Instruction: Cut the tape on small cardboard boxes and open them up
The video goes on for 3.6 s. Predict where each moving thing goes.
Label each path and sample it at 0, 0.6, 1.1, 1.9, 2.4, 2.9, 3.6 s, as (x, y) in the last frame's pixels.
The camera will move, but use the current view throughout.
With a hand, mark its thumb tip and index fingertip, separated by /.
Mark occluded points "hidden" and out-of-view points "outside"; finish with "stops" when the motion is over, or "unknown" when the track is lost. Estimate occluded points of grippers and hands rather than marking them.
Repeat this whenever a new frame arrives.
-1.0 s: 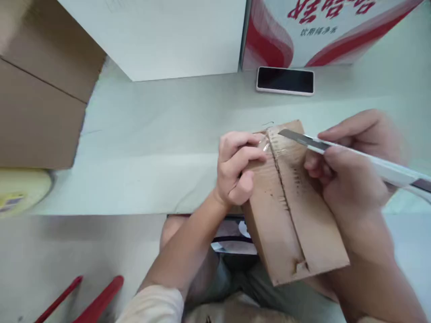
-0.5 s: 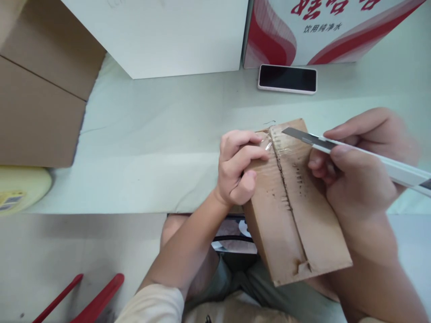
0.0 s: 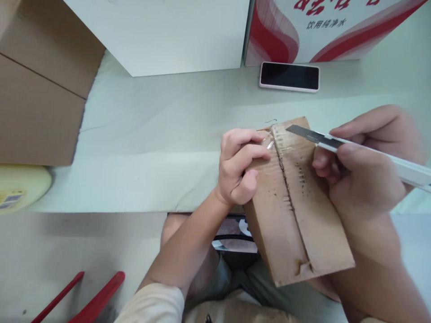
white utility knife: (372, 158) (371, 158) (376, 159) (371, 157) (370, 154) (376, 159) (399, 170)
left hand: (260, 176)/(269, 159) (259, 177)/(270, 159) (262, 183)/(269, 159) (261, 188)/(268, 158) (260, 190)/(269, 158) (261, 186)/(269, 160) (259, 173)/(268, 160)
right hand: (333, 153)/(336, 141) (329, 149)/(335, 141) (328, 153)/(333, 141) (330, 149)/(338, 139) (338, 150)/(342, 136) (328, 151)/(336, 139) (319, 147)/(329, 140)

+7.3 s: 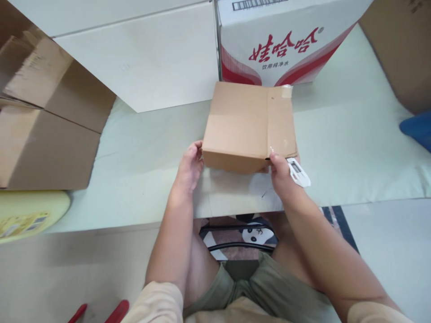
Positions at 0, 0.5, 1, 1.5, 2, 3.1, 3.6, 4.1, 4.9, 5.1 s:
white utility knife: (294, 169) (288, 167) (283, 168) (283, 169) (286, 170) (286, 171) (286, 172) (279, 173) stops
left hand: (195, 144)/(205, 146) (206, 161)/(202, 148) (203, 159)/(201, 149) (202, 152)/(199, 149) (200, 147)/(200, 148) (202, 150)/(199, 149) (201, 150)/(201, 149) (201, 151)/(202, 149) (196, 141)/(201, 147) (197, 142)/(201, 148)
right hand: (271, 154)/(271, 141) (264, 153)/(267, 138) (260, 153)/(264, 138) (259, 154)/(265, 140) (262, 153)/(265, 146) (262, 153)/(261, 143) (260, 153)/(258, 147) (255, 156)/(252, 154) stops

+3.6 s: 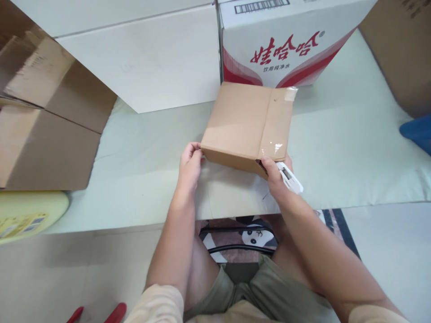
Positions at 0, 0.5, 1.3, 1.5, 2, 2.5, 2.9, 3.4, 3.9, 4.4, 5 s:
white utility knife: (288, 174) (281, 175) stops
left hand: (202, 152)/(202, 150) (201, 152)/(203, 150) (197, 142)/(202, 149) (198, 143)/(202, 149) (199, 145)/(202, 149) (200, 145)/(201, 149) (200, 145)/(201, 149) (200, 144)/(201, 149) stops
right hand: (262, 155)/(259, 149) (256, 158)/(253, 155) (256, 157)/(253, 156) (256, 157)/(253, 156) (256, 157)/(254, 155) (256, 156)/(253, 156) (256, 157)/(252, 157) (256, 157)/(251, 156) (254, 158)/(251, 151) (254, 158)/(250, 156) (254, 158)/(250, 154)

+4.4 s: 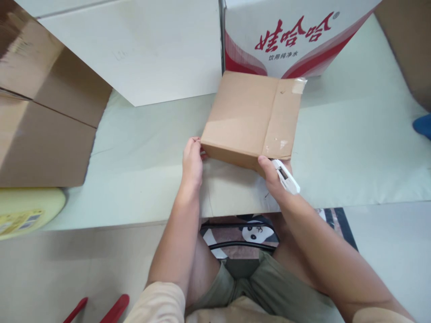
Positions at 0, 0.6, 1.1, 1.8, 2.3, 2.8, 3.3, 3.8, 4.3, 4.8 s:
left hand: (201, 137)/(202, 143) (201, 136)/(202, 143) (201, 137)/(202, 145) (200, 137)/(202, 145) (200, 136)/(201, 144) (201, 135)/(201, 145) (201, 136)/(202, 145) (201, 135)/(202, 145) (198, 133)/(203, 145) (188, 136)/(192, 144)

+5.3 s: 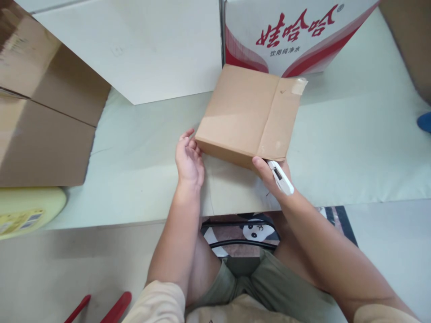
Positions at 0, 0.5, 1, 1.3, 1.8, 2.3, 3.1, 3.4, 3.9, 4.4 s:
small brown cardboard box: (250, 117) (250, 116) (241, 141) (231, 155) (232, 148) (224, 135) (218, 119) stops
white utility knife: (278, 173) (294, 167) (336, 160) (311, 157) (329, 159) (303, 165) (302, 170) (304, 178) (292, 176) (295, 175)
left hand: (184, 133)/(191, 133) (188, 134)/(198, 139) (172, 133)/(178, 142) (171, 131)/(175, 139) (173, 131)/(177, 142) (163, 134)/(165, 145) (172, 145)/(182, 144) stops
right hand: (250, 157)/(247, 154) (267, 148)/(264, 147) (287, 149)/(280, 147) (273, 156)/(268, 153) (305, 134)/(304, 140) (283, 144)/(289, 146) (280, 153)/(280, 149) (273, 161)/(273, 163) (261, 163)/(262, 166) (267, 157)/(262, 163)

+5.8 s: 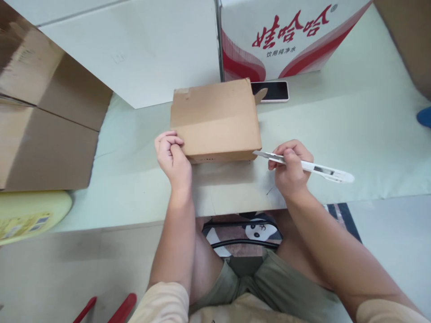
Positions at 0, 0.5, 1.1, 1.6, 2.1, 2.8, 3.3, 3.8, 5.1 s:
white utility knife: (305, 166) (303, 163) (303, 163) (301, 163) (298, 164) (296, 164) (291, 163) (290, 163) (307, 166)
right hand: (283, 147)/(276, 157) (280, 147)/(275, 157) (278, 149)/(274, 157) (275, 150)/(272, 157) (272, 151)/(269, 158) (269, 151)/(267, 159) (263, 151)/(263, 160) (263, 152)/(263, 160) (312, 145)/(283, 158)

